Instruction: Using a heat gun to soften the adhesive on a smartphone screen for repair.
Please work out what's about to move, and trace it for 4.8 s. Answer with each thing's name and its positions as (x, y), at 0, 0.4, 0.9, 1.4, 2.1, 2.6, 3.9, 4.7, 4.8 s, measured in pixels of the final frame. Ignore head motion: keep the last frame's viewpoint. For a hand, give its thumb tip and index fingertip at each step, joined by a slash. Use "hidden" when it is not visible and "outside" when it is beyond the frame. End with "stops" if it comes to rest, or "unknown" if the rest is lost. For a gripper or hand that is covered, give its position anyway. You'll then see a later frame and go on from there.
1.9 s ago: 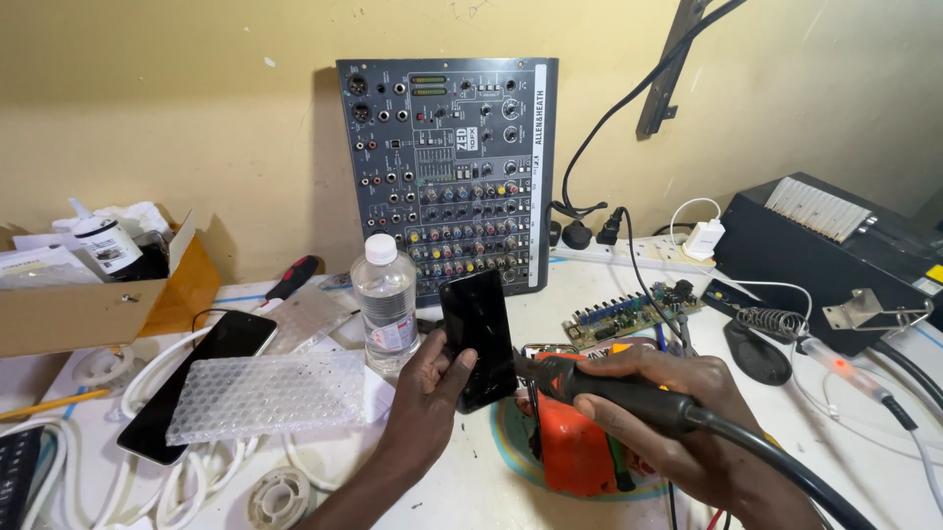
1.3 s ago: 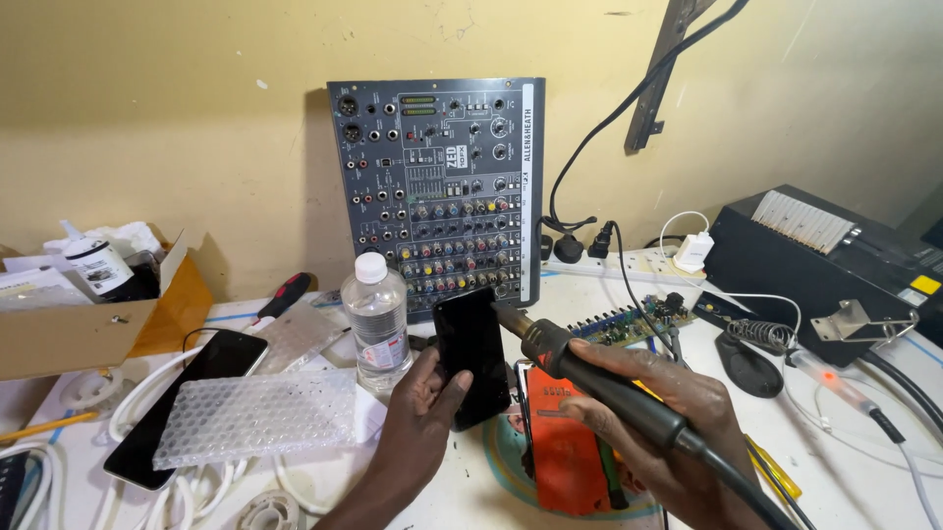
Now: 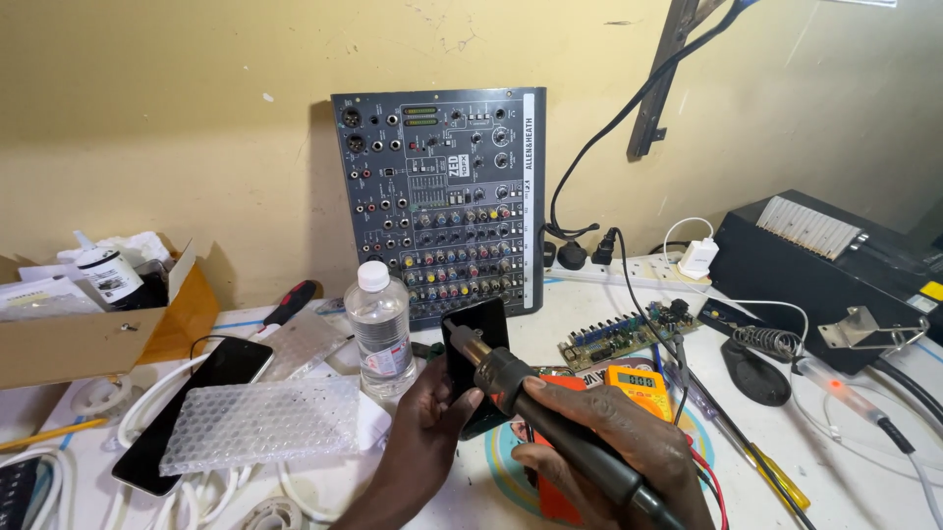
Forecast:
black heat gun with hose: (553, 424) (594, 387) (551, 422) (573, 398) (546, 418) (561, 416) (600, 428) (613, 386) (610, 387)
left hand: (479, 390)/(479, 360) (475, 391)/(465, 355) (478, 389)/(478, 350) (480, 389)/(480, 353) (482, 389)/(482, 350) (480, 390)/(482, 355) (475, 389)/(465, 347) (475, 392)/(442, 353) (475, 392)/(442, 353)
right hand: (514, 452)/(532, 382) (567, 408)/(580, 353) (525, 452)/(541, 391) (557, 419)/(570, 364) (526, 450)/(542, 384) (543, 450)/(549, 380) (575, 425)/(572, 400) (585, 399)/(595, 351) (588, 397)/(597, 350)

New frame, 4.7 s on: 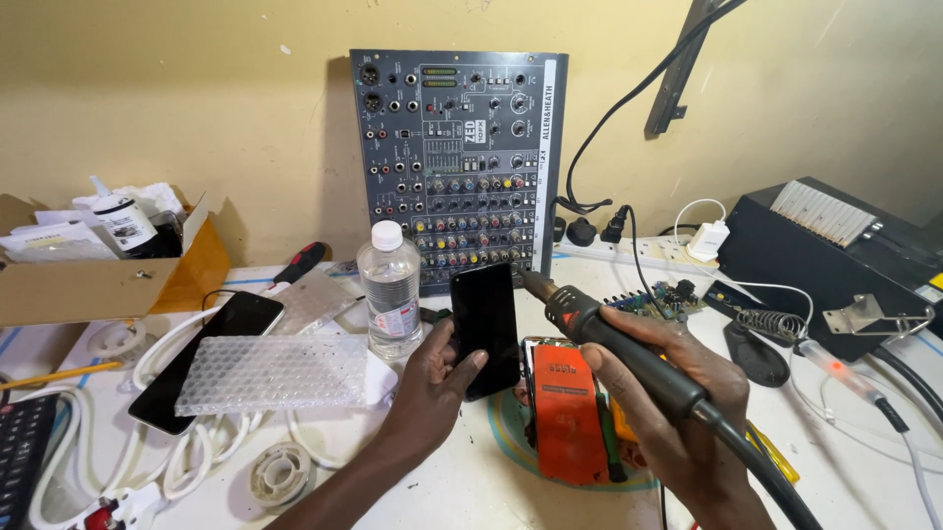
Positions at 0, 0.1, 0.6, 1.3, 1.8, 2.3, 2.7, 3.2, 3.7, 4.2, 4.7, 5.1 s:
black smartphone screen: (486, 330) (485, 331) (485, 333) (485, 331) (477, 331) (480, 333) (473, 330) stops
black heat gun with hose: (619, 347) (616, 348) (563, 372) (611, 354) (573, 408) (564, 419) (559, 398) (544, 421) (549, 423) (562, 411) (561, 408) (558, 386)
left hand: (480, 354)/(449, 318) (480, 355)/(449, 318) (486, 355)/(491, 321) (482, 355)/(457, 312) (441, 286)/(433, 324) (455, 288)/(471, 274) (451, 287)/(461, 272) (446, 290)/(460, 264) (453, 301)/(462, 261) (452, 290)/(464, 265) (426, 263)/(415, 337) (423, 261)/(397, 325)
right hand: (590, 359)/(603, 315) (594, 357)/(606, 314) (545, 401)/(553, 344) (590, 364)/(597, 327) (548, 422)/(548, 391) (548, 436)/(543, 394) (544, 419)/(541, 372) (533, 442)/(524, 400) (537, 444)/(527, 406) (547, 428)/(542, 391) (545, 429)/(534, 387) (547, 416)/(546, 357)

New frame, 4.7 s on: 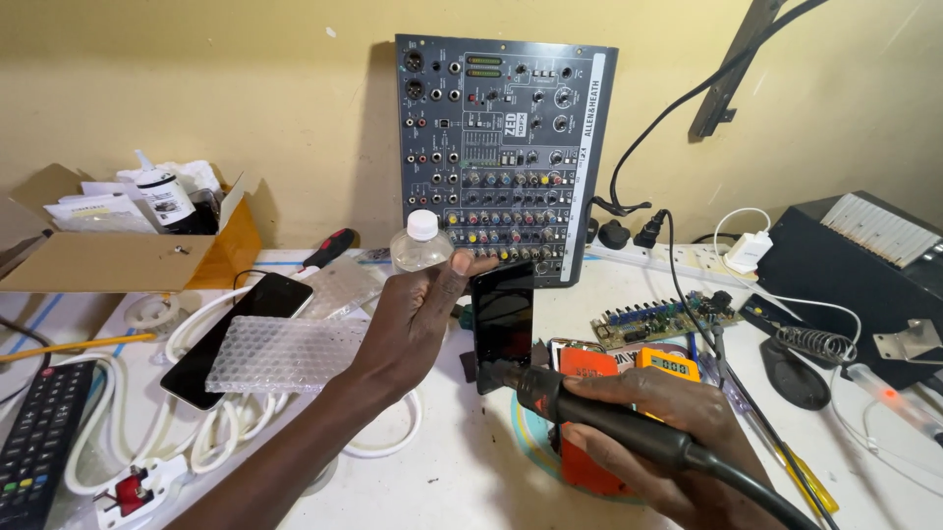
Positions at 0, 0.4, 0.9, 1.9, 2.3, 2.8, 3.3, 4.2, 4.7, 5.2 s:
black heat gun with hose: (597, 415) (596, 392) (595, 389) (622, 398) (661, 374) (658, 388) (654, 362) (643, 381) (629, 403) (611, 421)
left hand: (467, 255)/(448, 330) (464, 254)/(431, 317) (443, 239)/(488, 243) (472, 269)/(492, 261) (492, 328)/(488, 288) (482, 341)/(462, 280) (475, 318)/(459, 282) (475, 337)/(461, 279) stops
right hand: (580, 435)/(569, 391) (583, 423)/(584, 361) (572, 421)/(575, 359) (607, 412)/(615, 357) (641, 387)/(651, 333) (638, 395)/(638, 352) (624, 389)/(639, 327) (620, 404)/(615, 362) (607, 419)/(604, 377) (586, 446)/(580, 403)

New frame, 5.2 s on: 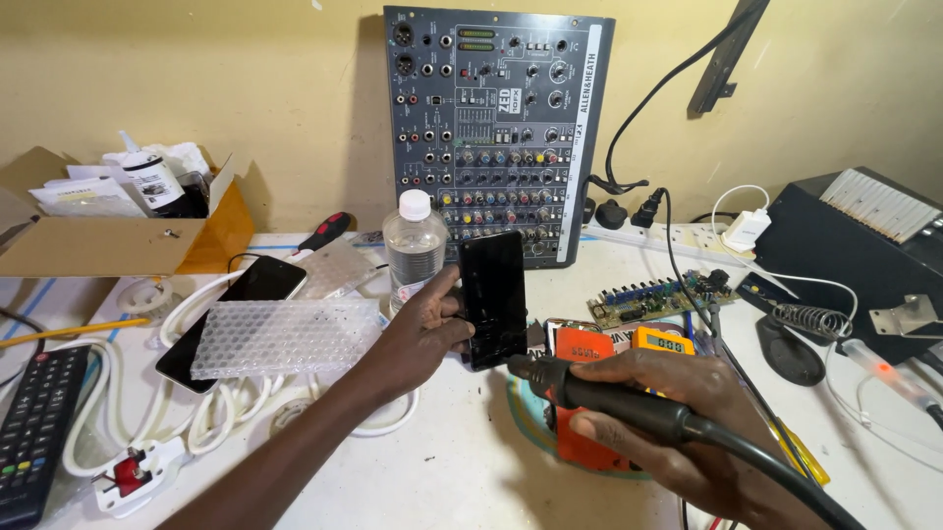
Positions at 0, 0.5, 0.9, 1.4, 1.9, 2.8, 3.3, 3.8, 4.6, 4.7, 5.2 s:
black smartphone screen: (494, 300) (494, 299) (492, 300) (492, 301) (491, 302) (493, 305) (489, 321) (496, 348) (503, 341) (506, 345) (520, 321)
black heat gun with hose: (607, 400) (599, 403) (611, 393) (605, 390) (606, 385) (606, 371) (643, 357) (640, 352) (651, 328) (657, 324) (698, 312)
left hand: (470, 323)/(454, 263) (471, 322)/(453, 262) (473, 323)/(456, 263) (470, 325)/(455, 264) (474, 345)/(456, 263) (481, 346)/(456, 266) (471, 306)/(465, 258) (481, 332)/(472, 274) (483, 330)/(477, 279) (478, 322)/(479, 288) (505, 342)/(509, 324)
right hand: (582, 425)/(576, 384) (578, 429)/(571, 385) (589, 411)/(590, 373) (586, 421)/(583, 371) (594, 414)/(590, 353) (587, 406)/(584, 340) (620, 382)/(619, 330) (614, 363)/(618, 326) (628, 336)/(635, 301) (637, 332)/(647, 295) (679, 320)/(688, 288)

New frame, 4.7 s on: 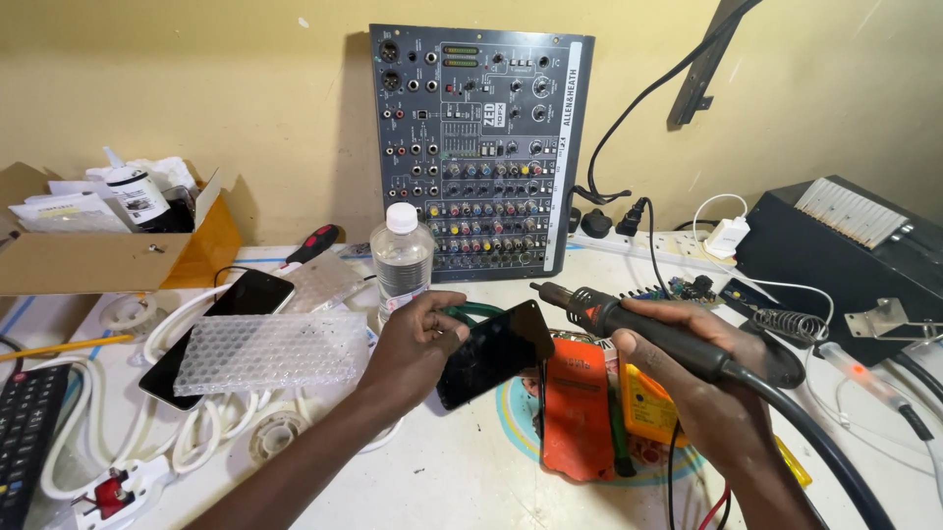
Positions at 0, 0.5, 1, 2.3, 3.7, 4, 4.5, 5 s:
black smartphone screen: (494, 353) (507, 329) (498, 333) (494, 327) stops
black heat gun with hose: (639, 330) (678, 317) (652, 328) (581, 361) (568, 371) (573, 366) (622, 334) (648, 323)
left hand: (466, 331)/(467, 296) (492, 351)/(496, 332) (478, 329)/(479, 318) (485, 347)/(486, 329) (487, 354)/(481, 333) (489, 360)/(484, 332) (491, 353)/(474, 334) (488, 358)/(456, 332)
right hand: (620, 338)/(629, 302) (660, 325)/(668, 294) (636, 335)/(641, 302) (568, 377)/(568, 336) (557, 392)/(559, 349) (556, 384)/(560, 346) (603, 340)/(608, 313) (630, 323)/(639, 299)

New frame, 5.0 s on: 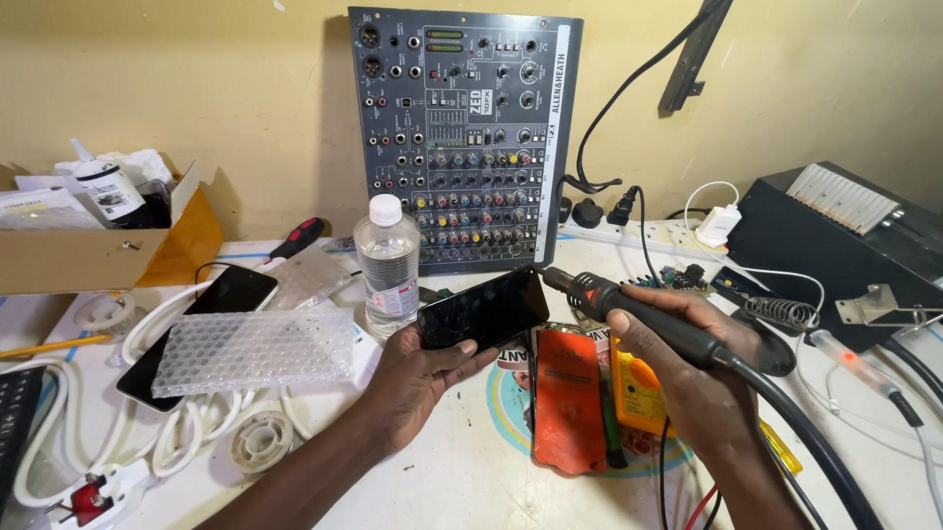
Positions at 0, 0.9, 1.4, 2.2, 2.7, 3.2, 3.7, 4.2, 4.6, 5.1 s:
black heat gun with hose: (637, 315) (548, 368) (609, 328) (590, 342) (551, 364) (632, 317) (641, 319) (645, 330) (609, 346) (609, 345)
left hand: (475, 353)/(442, 327) (473, 354)/(468, 326) (474, 355)/(448, 302) (475, 356)/(474, 319) (474, 351)/(470, 327) (476, 343)/(471, 324) (462, 314)/(447, 306) (435, 298)/(459, 297) (434, 298)/(443, 297) (418, 295)/(439, 290)
right hand: (618, 315)/(627, 290) (532, 386)/(540, 345) (589, 333)/(594, 305) (575, 349)/(582, 317) (536, 383)/(543, 343) (608, 321)/(617, 295) (623, 319)/(628, 299) (624, 332)/(628, 319) (590, 352)/(590, 330) (589, 352)/(588, 327)

